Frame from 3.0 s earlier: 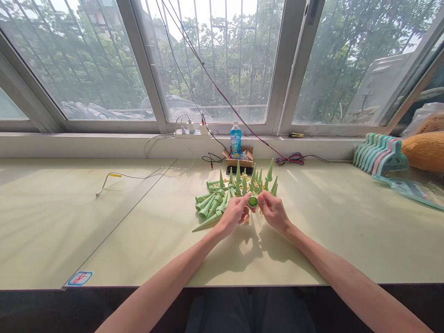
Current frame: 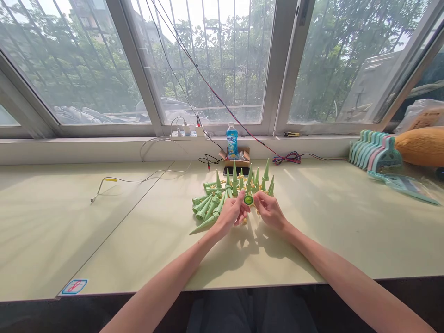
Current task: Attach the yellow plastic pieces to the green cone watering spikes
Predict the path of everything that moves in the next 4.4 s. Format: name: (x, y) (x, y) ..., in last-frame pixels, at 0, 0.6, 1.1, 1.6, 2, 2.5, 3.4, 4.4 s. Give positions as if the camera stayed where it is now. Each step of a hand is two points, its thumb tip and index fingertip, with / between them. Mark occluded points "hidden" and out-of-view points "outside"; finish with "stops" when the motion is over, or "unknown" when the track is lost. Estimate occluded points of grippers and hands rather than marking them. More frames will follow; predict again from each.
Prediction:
left hand: (245, 190)/(250, 213) (254, 200)/(249, 212) (255, 204)/(253, 195) (248, 193)/(247, 212) (250, 196)/(247, 210) (254, 202)/(249, 200) (252, 197)/(250, 195) (252, 198)/(253, 199)

